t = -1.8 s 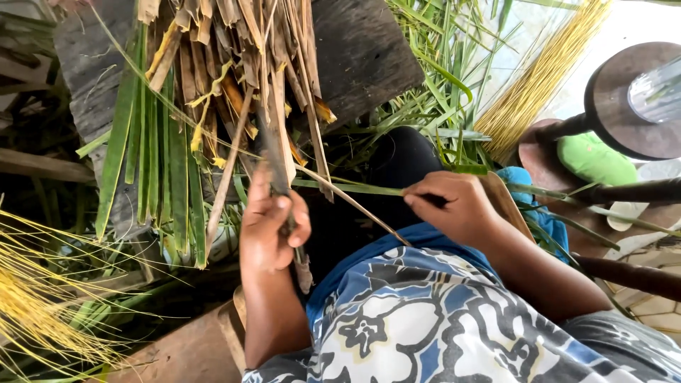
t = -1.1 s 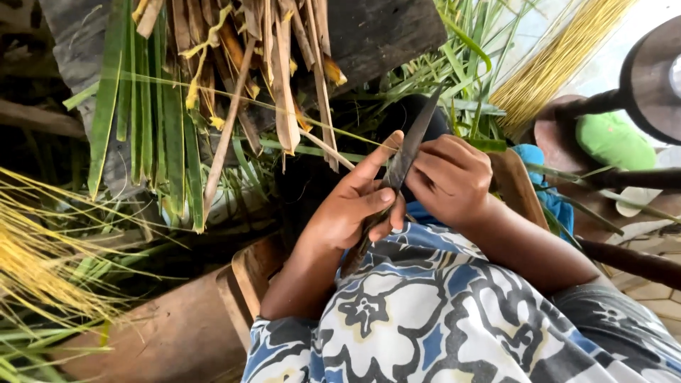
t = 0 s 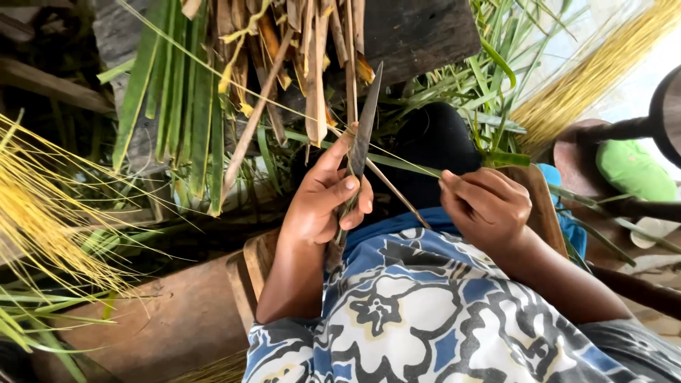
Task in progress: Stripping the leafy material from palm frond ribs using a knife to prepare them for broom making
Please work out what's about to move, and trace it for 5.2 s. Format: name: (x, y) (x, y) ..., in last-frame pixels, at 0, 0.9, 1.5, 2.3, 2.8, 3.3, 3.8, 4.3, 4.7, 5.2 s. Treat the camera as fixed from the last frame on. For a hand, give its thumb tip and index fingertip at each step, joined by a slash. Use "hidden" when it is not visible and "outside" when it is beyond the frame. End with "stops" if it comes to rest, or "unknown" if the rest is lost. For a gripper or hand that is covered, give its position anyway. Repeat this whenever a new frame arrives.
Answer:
knife with dark pointed blade: (356, 165) (395, 193) (371, 181) (395, 193) (331, 161) (222, 182) (408, 179) (414, 180) (404, 177) (401, 177)
thin yellow-green palm rib: (298, 113) (357, 96) (301, 121) (290, 122) (293, 111) (367, 92) (280, 90) (287, 91) (304, 76) (290, 69)
left hand: (357, 182)/(356, 126) (391, 213)/(393, 151) (371, 193)/(374, 140) (397, 207)/(405, 153) (333, 170)/(323, 126) (209, 170)/(184, 147) (407, 193)/(409, 160) (413, 194)/(420, 150) (403, 193)/(408, 146) (400, 192)/(405, 148)
right hand: (445, 177)/(447, 180) (430, 166)/(435, 161) (419, 178)/(423, 178) (409, 174)/(409, 171) (407, 172)/(405, 167) (434, 144)/(435, 136) (419, 164)/(419, 160) (429, 165)/(424, 162) (421, 170)/(416, 163) (418, 167)/(413, 178)

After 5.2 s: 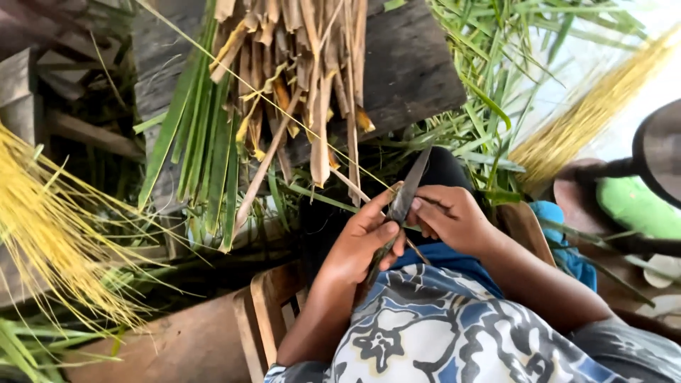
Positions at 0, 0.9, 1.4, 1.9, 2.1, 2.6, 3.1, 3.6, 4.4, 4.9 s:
knife with dark pointed blade: (397, 214) (405, 227) (348, 182) (290, 184) (299, 198) (396, 229) (382, 221) (404, 221) (415, 210) (393, 215)
thin yellow-green palm rib: (298, 122) (330, 146) (307, 126) (412, 75) (327, 145) (374, 122) (438, 94) (370, 130) (361, 112) (343, 143)
left hand: (396, 227)/(400, 187) (406, 245)/(417, 195) (349, 198)/(344, 150) (291, 177)/(277, 157) (300, 190)/(285, 163) (391, 241)/(385, 190) (390, 229)/(394, 203) (403, 233)/(404, 188) (410, 230)/(407, 180) (391, 226)/(395, 179)
right hand: (412, 204)/(409, 215) (431, 213)/(430, 224) (421, 210)/(412, 210) (456, 166)/(444, 155) (434, 197)/(419, 184) (424, 189)/(412, 185) (450, 156)/(445, 144) (423, 194)/(415, 182) (420, 197)/(415, 184) (416, 205)/(415, 195)

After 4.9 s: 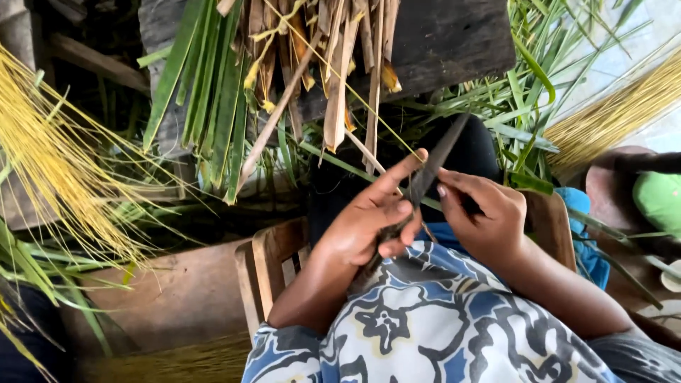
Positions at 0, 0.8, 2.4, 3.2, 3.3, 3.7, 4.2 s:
knife with dark pointed blade: (413, 197) (301, 190) (410, 230) (417, 207) (411, 208) (353, 188) (318, 169)
thin yellow-green palm rib: (367, 106) (289, 146) (398, 164) (396, 166) (389, 166) (411, 182) (368, 167)
left hand: (409, 209)/(421, 155) (297, 201)/(285, 145) (404, 246)/(425, 173) (407, 225)/(431, 165) (405, 226)/(421, 163) (352, 193)/(359, 135) (323, 177)/(309, 147)
right hand: (440, 187)/(441, 176) (447, 203)/(438, 192) (477, 182)/(474, 173) (450, 194)/(450, 186) (443, 198)/(443, 194) (473, 209)/(466, 204) (427, 197)/(416, 196)

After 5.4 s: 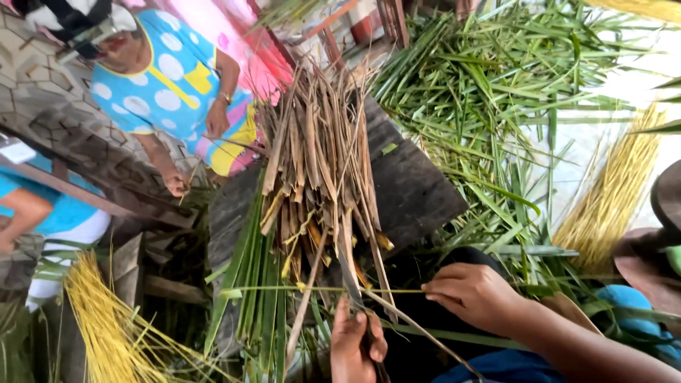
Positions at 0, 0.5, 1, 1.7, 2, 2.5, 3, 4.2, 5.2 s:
knife with dark pointed blade: (359, 311) (356, 310) (348, 309) (344, 319) (410, 328) (427, 337) (421, 331) (388, 310) (407, 305)
thin yellow-green palm rib: (388, 290) (384, 287) (374, 295) (394, 292) (375, 299) (383, 302) (397, 294) (407, 285) (413, 279)
left hand: (363, 313)/(352, 297) (361, 321)/(349, 299) (351, 322)/(341, 297) (347, 317)/(337, 310) (413, 334)/(408, 301) (428, 342)/(423, 296) (422, 337)/(415, 295) (393, 312)/(374, 281) (410, 304)/(399, 276)
right hand: (428, 294)/(422, 289) (425, 286)/(414, 280) (414, 297)/(408, 296) (439, 300)/(433, 298) (429, 310)/(422, 306) (437, 307)/(446, 318) (440, 311)/(436, 310) (448, 301)/(446, 292) (447, 286)/(436, 287)

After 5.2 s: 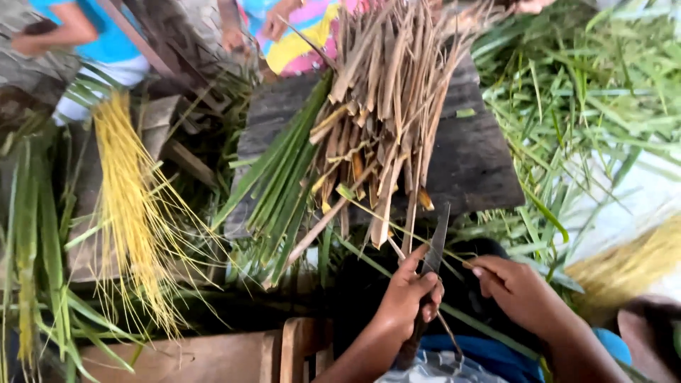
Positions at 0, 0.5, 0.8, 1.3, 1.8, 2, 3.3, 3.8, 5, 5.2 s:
knife with dark pointed blade: (430, 273) (433, 281) (430, 287) (407, 275) (425, 282) (427, 285) (424, 276) (450, 296) (430, 278) (426, 271)
thin yellow-green palm rib: (447, 253) (435, 251) (433, 255) (439, 273) (465, 287) (463, 284) (423, 244) (429, 252) (443, 247) (441, 243)
left hand: (435, 274)/(432, 244) (441, 284)/(434, 254) (437, 285)/(430, 255) (414, 284)/(404, 253) (433, 291)/(423, 259) (435, 293)/(425, 258) (433, 287)/(429, 247) (450, 309)/(455, 263) (439, 281)/(439, 263) (439, 276)/(432, 246)
right hand: (479, 273)/(465, 270) (466, 277)/(463, 281) (466, 278)/(463, 277) (593, 351)/(574, 340) outside outside/(561, 368) (461, 280)/(453, 272) (473, 281)/(471, 274) (465, 263)/(464, 265) (465, 261)/(460, 252)

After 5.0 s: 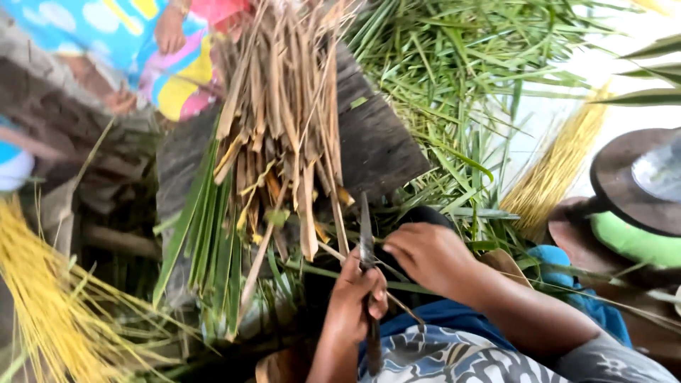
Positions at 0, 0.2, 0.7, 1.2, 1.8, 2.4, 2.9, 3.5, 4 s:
knife with dark pointed blade: (368, 271) (363, 266) (392, 276) (369, 278) (377, 267) (385, 264) (393, 267) (374, 259) (348, 263)
left hand: (376, 271)/(372, 254) (374, 267)/(362, 240) (394, 287)/(393, 237) (372, 281)/(368, 236) (379, 275)/(373, 231) (391, 271)/(380, 226) (398, 276)/(390, 229) (381, 266)/(375, 223) (353, 270)/(341, 227)
right hand: (387, 248)/(389, 250) (386, 246)/(382, 239) (408, 247)/(404, 241) (403, 247)/(402, 248) (395, 240)/(391, 237) (397, 238)/(394, 238) (403, 234)/(403, 244) (400, 239)/(396, 233) (407, 252)/(397, 243)

